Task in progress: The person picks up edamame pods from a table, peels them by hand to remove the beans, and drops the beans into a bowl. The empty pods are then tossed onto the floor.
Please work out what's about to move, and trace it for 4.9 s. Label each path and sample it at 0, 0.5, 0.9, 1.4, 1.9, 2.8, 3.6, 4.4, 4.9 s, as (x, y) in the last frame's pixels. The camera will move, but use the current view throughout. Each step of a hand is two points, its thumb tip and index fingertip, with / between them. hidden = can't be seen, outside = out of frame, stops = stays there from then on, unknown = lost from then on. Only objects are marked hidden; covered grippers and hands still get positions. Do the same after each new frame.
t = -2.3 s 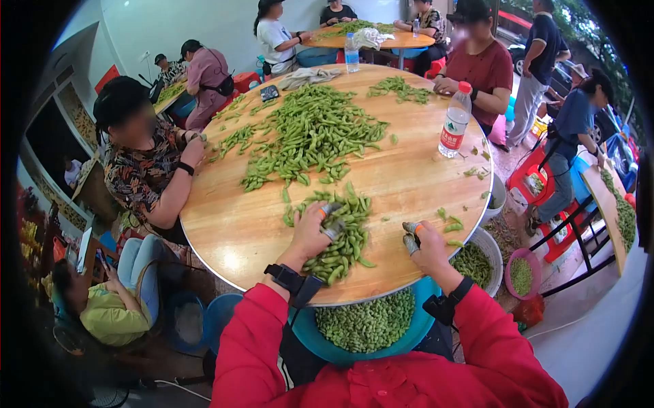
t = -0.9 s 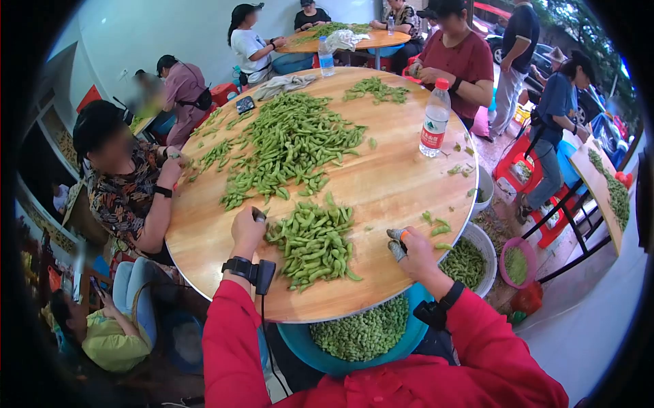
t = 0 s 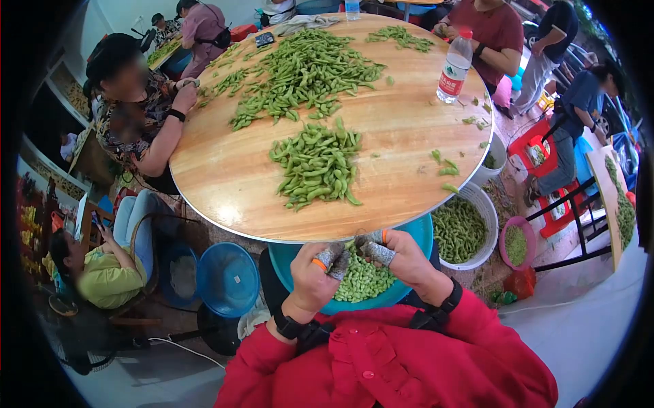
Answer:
green edamame pod: hidden hidden hidden hidden hidden hidden hidden (339, 229) (356, 247)
left hand: (342, 254)/(339, 247) (344, 270)/(345, 260) (347, 271)/(345, 264) (350, 263)/(343, 255) (349, 257)/(347, 252) (348, 258)/(353, 261) (321, 202)/(314, 192) (333, 232)/(339, 233) (352, 250)/(350, 255)
right hand: (364, 248)/(358, 247) (363, 252)/(359, 256) (360, 255)/(357, 257) (361, 255)/(355, 252) (354, 253)/(347, 251) (356, 262)/(355, 258) (458, 239)/(459, 230) (359, 235)/(350, 230) (364, 246)/(359, 251)

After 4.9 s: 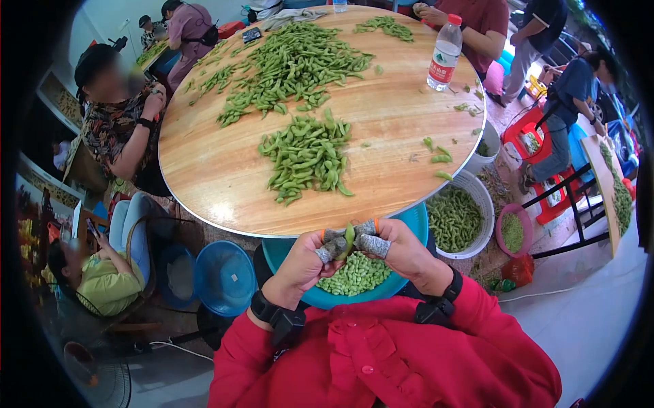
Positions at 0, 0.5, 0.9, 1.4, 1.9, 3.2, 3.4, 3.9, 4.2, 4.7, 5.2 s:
green edamame pod: hidden hidden hidden hidden hidden (315, 182) (349, 214) (359, 230) (366, 238) (364, 240) (356, 241)
left hand: (345, 242)/(343, 248) (348, 253)/(342, 242) (343, 246)/(348, 243) (352, 249)/(354, 248) (344, 256)/(344, 246) (318, 186)/(323, 178) (336, 212)/(341, 202) (346, 233)/(353, 233) (361, 250)/(360, 234) (356, 254)/(350, 243) (354, 252)/(350, 242)
right hand: (357, 238)/(352, 243) (360, 237)/(354, 237) (360, 247)/(352, 243) (355, 247)/(349, 244) (359, 245)/(358, 239) (382, 229)/(378, 209) (360, 224)/(347, 209) (375, 232)/(372, 219) (376, 235)/(371, 242) (374, 238)/(366, 241) (364, 240)/(358, 239)

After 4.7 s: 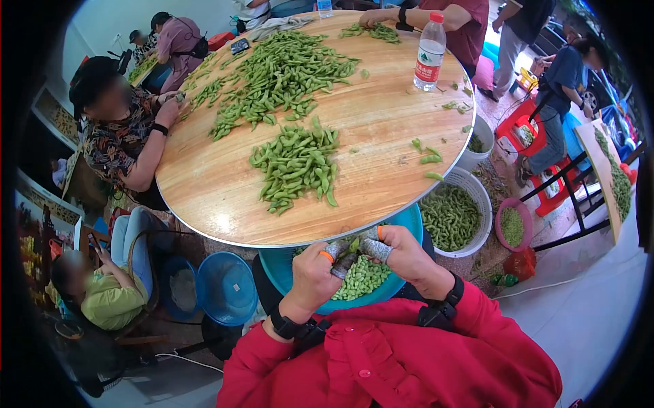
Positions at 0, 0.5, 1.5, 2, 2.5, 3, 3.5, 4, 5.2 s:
green edamame pod: hidden hidden (345, 244) (352, 239) (351, 241) (349, 240) (349, 243) (350, 244) (374, 240)
right hand: (363, 243)/(356, 247) (354, 245)/(348, 244) (351, 258)/(346, 250) (367, 231)/(359, 236) (365, 245)/(362, 249) (359, 248)/(353, 248) (359, 251)/(362, 256) (361, 252)/(366, 252) (379, 249)/(376, 245)

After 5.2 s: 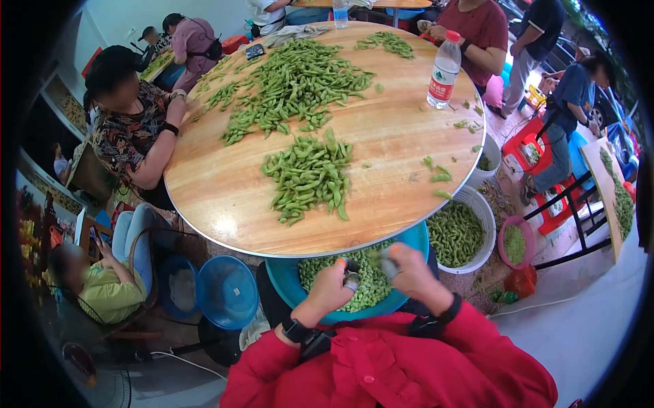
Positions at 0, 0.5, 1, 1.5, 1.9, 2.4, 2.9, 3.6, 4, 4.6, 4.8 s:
green edamame pod: hidden hidden hidden (328, 201) (354, 242) (309, 273) (272, 278) (336, 285) (357, 273) stops
left hand: (350, 276)/(351, 268) (337, 214)/(335, 211) (330, 203)/(321, 198) (329, 199)/(330, 195) (344, 242)/(342, 237) (304, 265)/(311, 264) (270, 289)/(272, 283) (339, 285)/(330, 278) (348, 287)/(344, 283) (343, 294)/(348, 285) (342, 293)/(346, 284)
right hand: (387, 264)/(385, 260) (433, 245)/(431, 233) (395, 244)/(391, 230) (380, 250)/(378, 231) (364, 257)/(352, 244) (378, 275)/(370, 270) (350, 272)/(351, 269) (398, 271)/(393, 269) (368, 271)/(367, 279) (364, 271)/(362, 276) (366, 274)/(362, 277)

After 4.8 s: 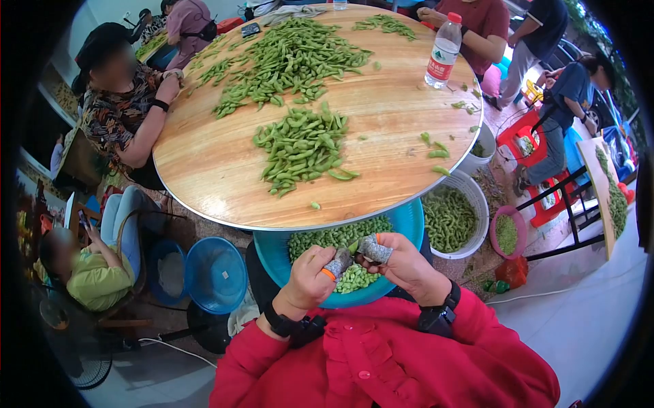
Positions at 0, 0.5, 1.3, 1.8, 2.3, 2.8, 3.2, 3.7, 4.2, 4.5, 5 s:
green edamame pod: hidden hidden (322, 244) (359, 243) (360, 241) (359, 246) (353, 258) (348, 252) (404, 234) hidden hidden
left hand: (336, 269)/(341, 258) (344, 264)/(339, 257) (325, 244)/(327, 235) (348, 260)/(346, 248) (353, 260)/(344, 253) (348, 269)/(343, 261) (345, 275)/(340, 271) (339, 263)/(343, 272) (312, 241)/(316, 231) (328, 218)/(319, 206) (372, 182)/(358, 166)
right hand: (362, 247)/(358, 250) (358, 250)/(356, 255) (360, 247)/(361, 248) (368, 243)/(364, 248) (366, 244)/(363, 252) (363, 255)/(360, 259) (357, 262)/(358, 269) (352, 266)/(351, 265) (412, 238)/(409, 235) (476, 231)/(475, 229) (462, 224)/(464, 215)

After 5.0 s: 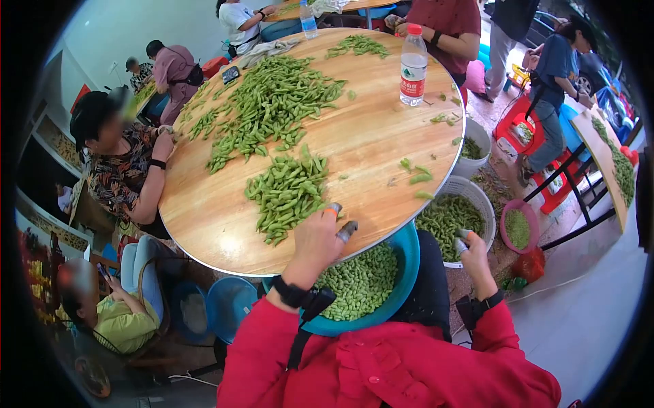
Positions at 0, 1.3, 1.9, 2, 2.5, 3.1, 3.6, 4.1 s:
green edamame pod: (337, 213) (346, 262) (347, 263) (346, 265) (345, 267) (345, 278) hidden hidden
green edamame pod: (323, 220) (323, 220) (323, 220) (323, 220) (323, 220) (323, 220) (324, 222) (336, 237)
left hand: (351, 224)/(337, 211) (333, 266)/(331, 261) (336, 270)/(332, 262) (337, 271)/(332, 263) (342, 277)/(336, 266) (344, 283)/(344, 274) (315, 227)/(313, 225) (325, 244)/(324, 237)
right hand: (456, 241)/(457, 232) (349, 264)/(343, 269) (349, 266)/(345, 272) (348, 267)/(345, 271) (344, 268)/(340, 271) (351, 281)/(348, 275) (439, 241)/(437, 234) (357, 254)/(356, 238)

